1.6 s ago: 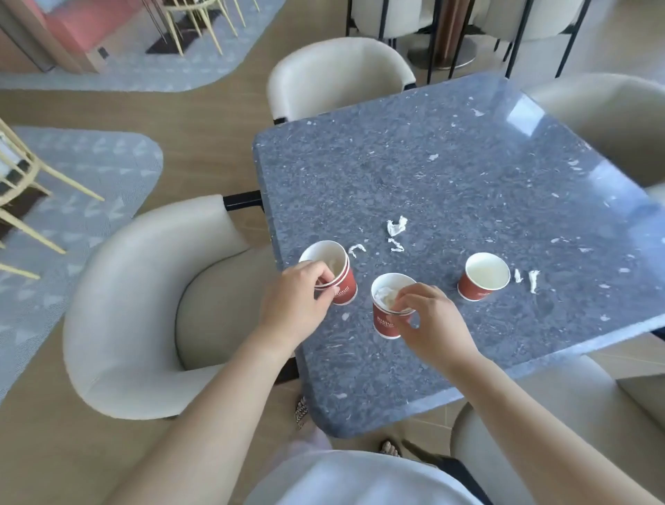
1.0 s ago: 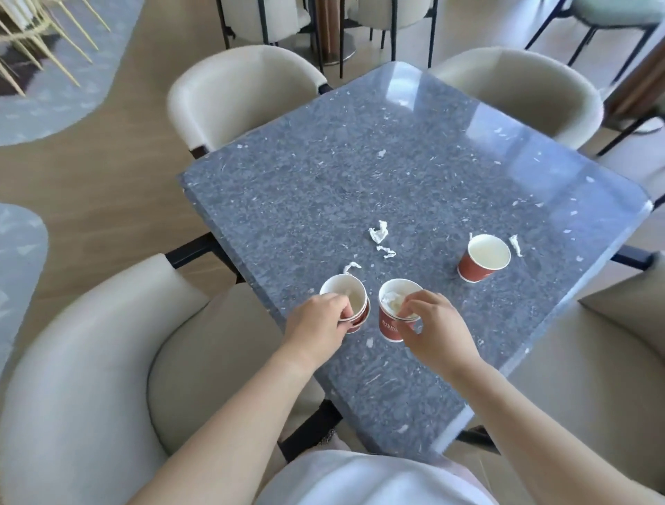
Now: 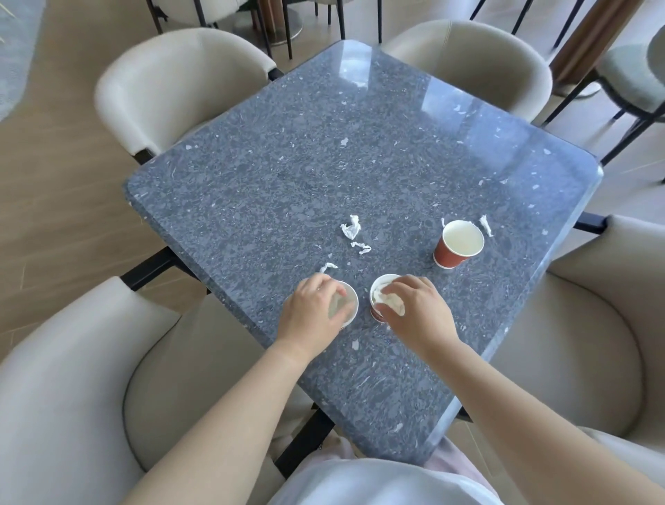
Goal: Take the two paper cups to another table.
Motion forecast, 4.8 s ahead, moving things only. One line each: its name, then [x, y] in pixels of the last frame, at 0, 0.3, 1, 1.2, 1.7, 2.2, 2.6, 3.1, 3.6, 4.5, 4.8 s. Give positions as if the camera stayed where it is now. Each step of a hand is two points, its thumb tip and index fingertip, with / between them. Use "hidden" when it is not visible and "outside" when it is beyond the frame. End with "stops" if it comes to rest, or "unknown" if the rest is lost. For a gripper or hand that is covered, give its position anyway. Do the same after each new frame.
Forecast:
red paper cup: [457, 244] [457, 244] [457, 244] [457, 244] [457, 244] [457, 244] [457, 244] [457, 244] [457, 244] [422, 234] [416, 245]
small crumpled paper scrap: [328, 267] [328, 267] [330, 265] [333, 256] [337, 238] [386, 264] hidden hidden hidden hidden hidden
large crumpled paper scrap: [351, 228] [351, 228] [351, 228] [351, 228] [356, 235] [395, 274] [393, 292] [391, 297] stops
twisted paper scrap: [485, 225] [485, 225] [485, 225] [485, 225] [485, 225] [485, 225] [485, 225] [485, 225] [485, 225] [444, 248] [458, 250]
left hand: [352, 303]/[342, 295] [336, 260]/[333, 257] [338, 267]/[338, 257] [336, 253]/[340, 250] [340, 236]/[341, 233] [385, 267]/[390, 260] [383, 287]/[392, 277] [402, 261]/[409, 253] [440, 239]/[446, 229] [409, 248]/[408, 244] [394, 254]/[398, 234]
right hand: [378, 301]/[383, 291] [380, 268]/[379, 260] [365, 250]/[357, 242] [364, 237]/[356, 232] [363, 234]/[358, 231] [402, 280]/[399, 272] [411, 300]/[404, 284] [447, 270]/[442, 261] [486, 227]/[483, 217] [442, 245]/[434, 244] [451, 245]/[446, 247]

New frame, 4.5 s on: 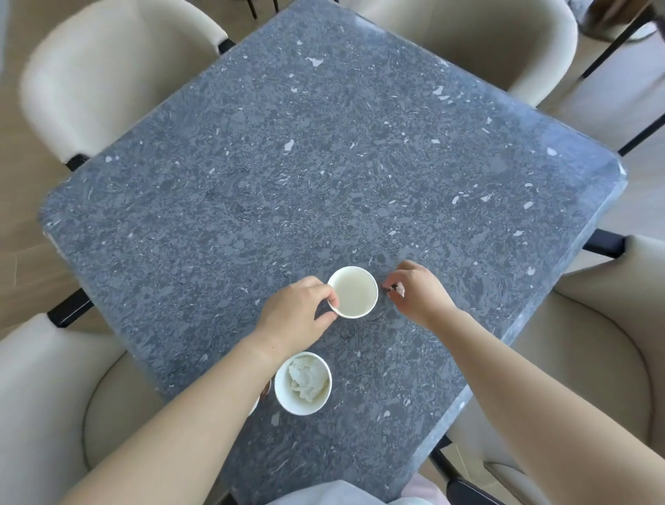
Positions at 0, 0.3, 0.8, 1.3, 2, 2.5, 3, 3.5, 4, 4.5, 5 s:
stack of red paper cups: [257, 399] [257, 399] [257, 399] [229, 388] [258, 344] [262, 338] [280, 340] [252, 362] outside outside outside
stack of red paper cups: [303, 383] [303, 383] [303, 383] [302, 381] [343, 311] [343, 302] [346, 304] [311, 339] outside outside outside
red paper cup: [352, 293] [339, 313] [339, 313] [339, 313] [339, 313] [339, 313] [337, 331] hidden hidden hidden hidden
twisted paper scrap: [399, 288] [404, 307] [308, 379] hidden hidden hidden hidden hidden hidden hidden hidden
left hand: [335, 310]/[336, 303] [310, 325]/[317, 297] [251, 378]/[258, 354] [254, 418]/[262, 377] [257, 354]/[262, 314] [261, 347]/[268, 311] [274, 346]/[286, 318] [247, 373]/[263, 347] outside outside outside
right hand: [393, 289]/[385, 286] [389, 307]/[384, 309] [292, 391]/[283, 380] [301, 421]/[296, 398] [346, 352]/[334, 337] [347, 333]/[336, 327] [354, 332]/[339, 328] [319, 372]/[305, 359] outside outside outside

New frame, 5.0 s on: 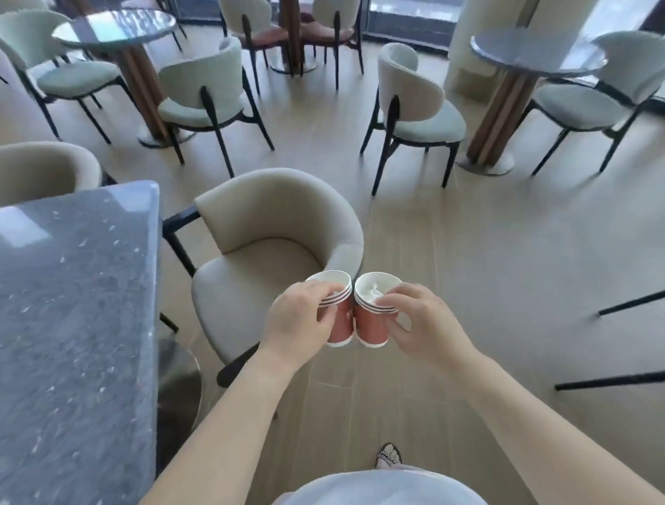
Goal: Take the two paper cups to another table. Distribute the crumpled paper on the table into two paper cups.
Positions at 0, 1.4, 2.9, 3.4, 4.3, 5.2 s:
stack of red paper cups: [335, 306] [457, 134] [365, 42] [306, 37] [284, 9] outside
stack of red paper cups: [374, 307] [483, 136] [379, 40] [318, 34] [295, 9] outside
left hand: [331, 306]/[343, 288] [453, 134]/[462, 128] [363, 42]/[367, 36] [304, 37]/[306, 32] [284, 9]/[285, 5] outside
right hand: [390, 322]/[373, 308] [490, 141]/[485, 131] [384, 43]/[378, 38] [324, 37]/[318, 33] [300, 12]/[296, 9] outside

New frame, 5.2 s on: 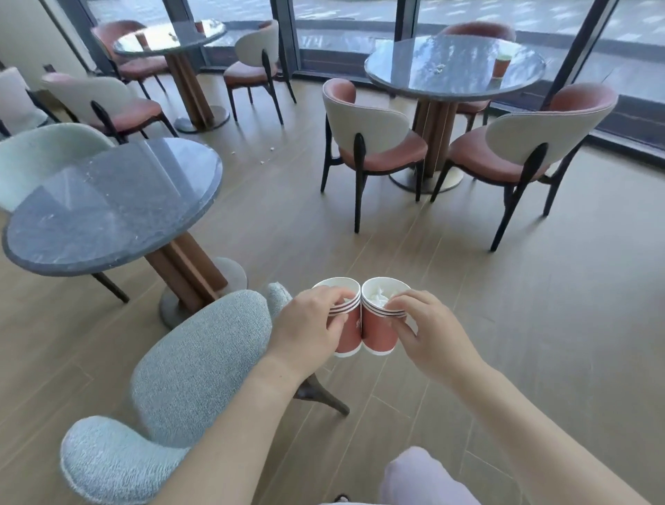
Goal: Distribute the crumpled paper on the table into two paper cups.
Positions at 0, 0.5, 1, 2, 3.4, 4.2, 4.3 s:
stack of red paper cups: [343, 314] [442, 193] [497, 148] [493, 67] [480, 40] [462, 57] [459, 59]
stack of red paper cups: [382, 313] [474, 195] [524, 149] [512, 65] [510, 31] [479, 57] [474, 57]
red paper cup: [502, 66] [502, 66] [502, 66] [502, 66] [502, 66] [474, 71] [469, 71]
left hand: [343, 314]/[355, 295] [448, 190]/[456, 184] [505, 137]/[507, 134] [497, 59]/[500, 57] [478, 36]/[482, 33] [463, 52]/[464, 53] [459, 53]/[460, 55]
right hand: [395, 318]/[385, 310] [479, 201]/[479, 199] [529, 147]/[526, 141] [513, 63]/[513, 59] [509, 33]/[509, 29] [481, 56]/[479, 56] [476, 56]/[474, 57]

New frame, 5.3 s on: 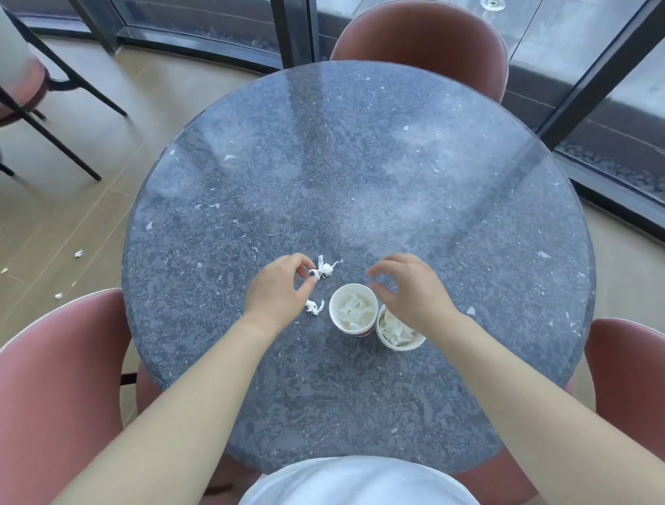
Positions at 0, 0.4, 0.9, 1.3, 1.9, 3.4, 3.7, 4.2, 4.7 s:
crumpled paper wad: [325, 269] [324, 267] [306, 273] [288, 295] [305, 288] [353, 308] [354, 311] hidden hidden
crumpled paper scrap: [314, 307] [314, 307] [314, 307] [314, 307] [329, 267] [406, 309] [394, 335] hidden hidden
tiny crumpled paper scrap: [293, 294] [293, 294] [293, 294] [293, 294] [293, 294] [293, 294] [293, 294] [293, 294] [345, 284]
left hand: [313, 277]/[313, 272] [327, 269]/[324, 256] [300, 273]/[306, 268] [280, 298]/[285, 290] [301, 288]/[307, 285] [358, 313]/[362, 296] [357, 312]/[359, 294] [330, 270]/[337, 264] [346, 279]/[342, 279]
right hand: [372, 284]/[368, 275] [351, 256]/[350, 250] [325, 269]/[320, 258] [312, 300]/[303, 287] [337, 269]/[337, 268] [388, 316]/[385, 306] [396, 317]/[392, 309] [381, 301]/[380, 292] [381, 294]/[385, 287]

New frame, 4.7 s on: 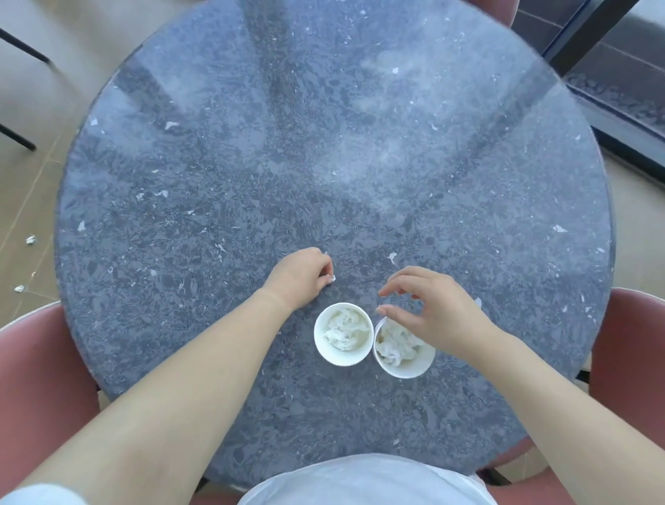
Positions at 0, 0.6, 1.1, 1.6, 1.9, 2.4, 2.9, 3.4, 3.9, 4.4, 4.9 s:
stack of red paper cups: [344, 334] [344, 334] [347, 330] [335, 369] [294, 403] outside outside outside outside outside outside
stack of red paper cups: [403, 349] [403, 349] [400, 343] [392, 343] [351, 389] outside outside outside outside outside outside
tiny crumpled paper scrap: [331, 278] [336, 320] hidden hidden hidden hidden hidden hidden hidden hidden hidden
left hand: [332, 276]/[327, 277] [344, 332]/[345, 321] [354, 361]/[358, 347] [333, 384]/[338, 370] [292, 426]/[299, 408] outside outside outside outside outside outside
right hand: [377, 309]/[380, 295] [398, 336]/[395, 325] [395, 392]/[388, 362] [397, 375]/[387, 366] [360, 420]/[354, 409] outside outside outside outside outside outside

